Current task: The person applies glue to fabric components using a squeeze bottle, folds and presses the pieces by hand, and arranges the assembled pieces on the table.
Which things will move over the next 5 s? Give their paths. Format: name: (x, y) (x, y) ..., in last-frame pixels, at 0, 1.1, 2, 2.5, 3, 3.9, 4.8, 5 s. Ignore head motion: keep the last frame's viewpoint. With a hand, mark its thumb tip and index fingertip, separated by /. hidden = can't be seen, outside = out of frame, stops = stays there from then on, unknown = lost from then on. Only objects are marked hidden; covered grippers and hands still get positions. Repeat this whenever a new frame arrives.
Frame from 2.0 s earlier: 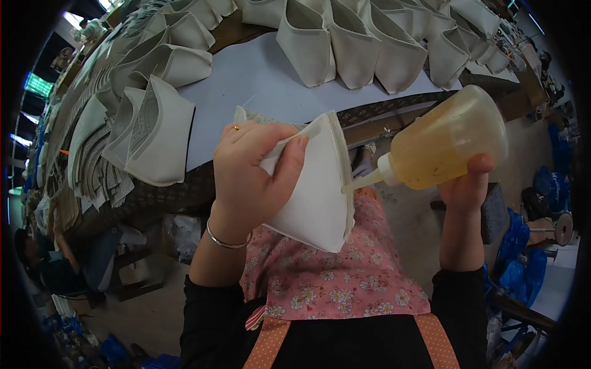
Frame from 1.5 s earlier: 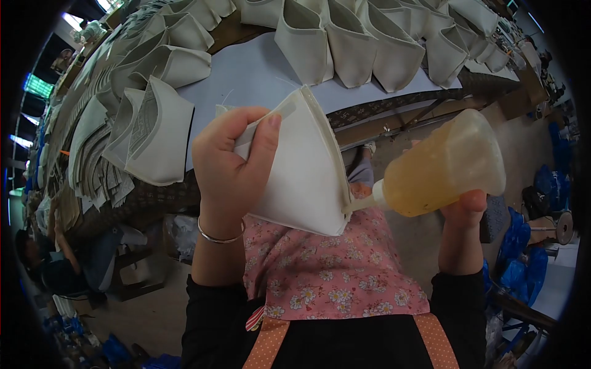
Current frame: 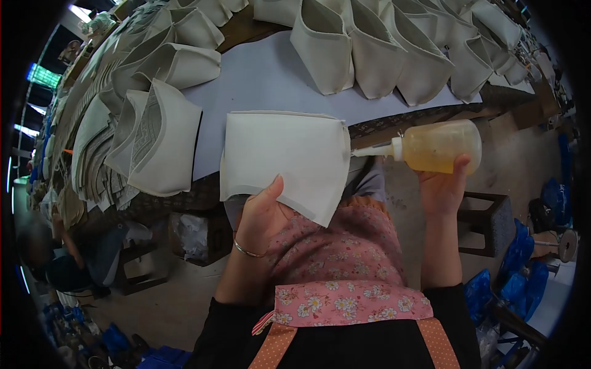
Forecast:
squeeze bottle of yellow glue: (436, 147) (416, 113) (408, 155) (423, 191) (472, 182) (477, 143) (466, 203) (465, 213)
white fabric pouch: (286, 164) (285, 163) (285, 155) (286, 137) (285, 119) (312, 213) (310, 205) (303, 196)
left hand: (278, 175)/(297, 156) (271, 171)/(292, 152) (268, 166)/(290, 146) (294, 190)/(284, 127) (266, 102)/(270, 94) (322, 197)/(318, 197) (295, 167)/(293, 164) (275, 152)/(276, 153)
right hand: (471, 157)/(443, 128) (444, 112)/(417, 97) (438, 149)/(406, 136) (460, 196)/(422, 161) (509, 191)/(483, 154) (521, 168)/(495, 112) (496, 241)/(481, 157) (498, 251)/(481, 170)

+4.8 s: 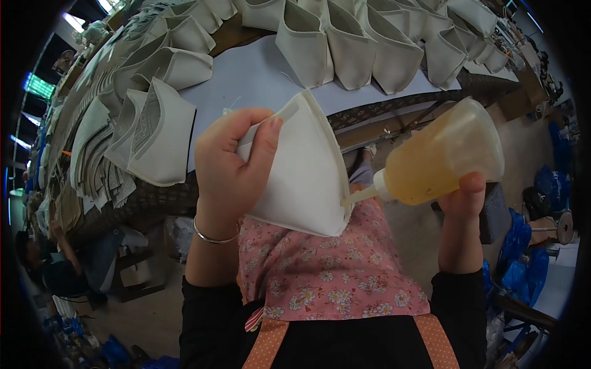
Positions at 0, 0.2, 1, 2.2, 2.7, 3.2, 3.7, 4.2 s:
squeeze bottle of yellow glue: (440, 157) (441, 168) (482, 173) (535, 189) (308, 89) (295, 89) stops
white fabric pouch: (294, 171) (287, 164) (242, 64) (234, 69) stops
left hand: (276, 124)/(274, 124) (260, 114)/(260, 118) (235, 72)/(228, 47) (219, 138)/(221, 135) stops
right hand: (474, 182)/(448, 117) (480, 195)/(450, 129) (487, 175)/(478, 161) (543, 199)/(537, 177) (323, 80)/(296, 81) (318, 105)/(290, 116) (372, 147)/(364, 152) (291, 154)/(288, 157)

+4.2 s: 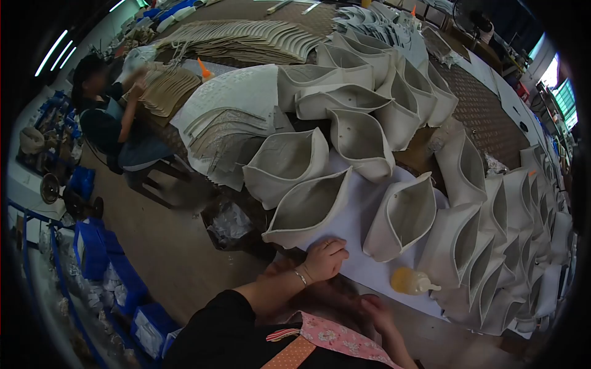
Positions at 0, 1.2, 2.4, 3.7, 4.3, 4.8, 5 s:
white fabric pouch: (401, 219) (401, 219) (402, 220) (438, 215) stops
pair of white fabric pouches with printed lining: (297, 187) (486, 40) (479, 129) stops
left hand: (340, 258)/(344, 257) (224, 239)/(228, 238) (198, 269)/(200, 268) (178, 238)/(180, 234) (183, 234)/(202, 235) (171, 226)/(191, 223) (158, 218)/(180, 218)
right hand: (363, 302)/(359, 299) (508, 40)/(506, 38) (423, 158)/(429, 158) (322, 317)/(328, 313) (284, 281)/(283, 272) (269, 219)/(268, 216) (260, 192)/(260, 191)

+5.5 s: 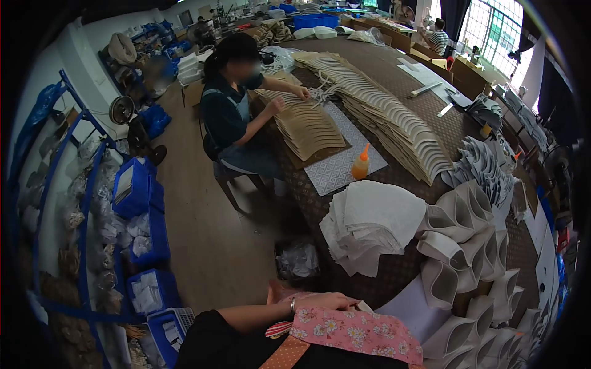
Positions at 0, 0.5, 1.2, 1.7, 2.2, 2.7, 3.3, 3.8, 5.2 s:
black waist bag with buckle strap: hidden hidden (436, 298) (399, 273) (396, 279) (391, 281) (389, 286) (386, 287) (384, 288)
left hand: (344, 315)/(346, 316) (348, 312)/(353, 311) (273, 303)/(272, 299) (272, 307)/(271, 305) (307, 282)/(305, 278) (374, 288)/(370, 276) (366, 287)/(366, 274) (363, 289)/(366, 275) (356, 290)/(360, 276)
right hand: (406, 296)/(401, 295) (411, 298)/(405, 300) (481, 263)/(476, 270) (427, 214)/(423, 220) (400, 261)/(394, 262) (405, 297)/(417, 291) (455, 280)/(460, 270) (455, 275)/(455, 265) (439, 275)/(434, 272)

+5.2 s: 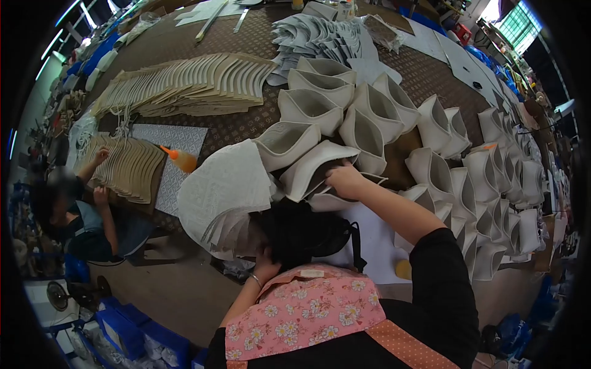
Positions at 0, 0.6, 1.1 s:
black waist bag with buckle strap: (303, 234) (302, 237) (303, 252)
pair of white fabric pouches: (328, 179) (420, 83) (418, 68)
right hand: (337, 186)/(330, 186) (439, 59)/(438, 54) (427, 51)/(426, 49)

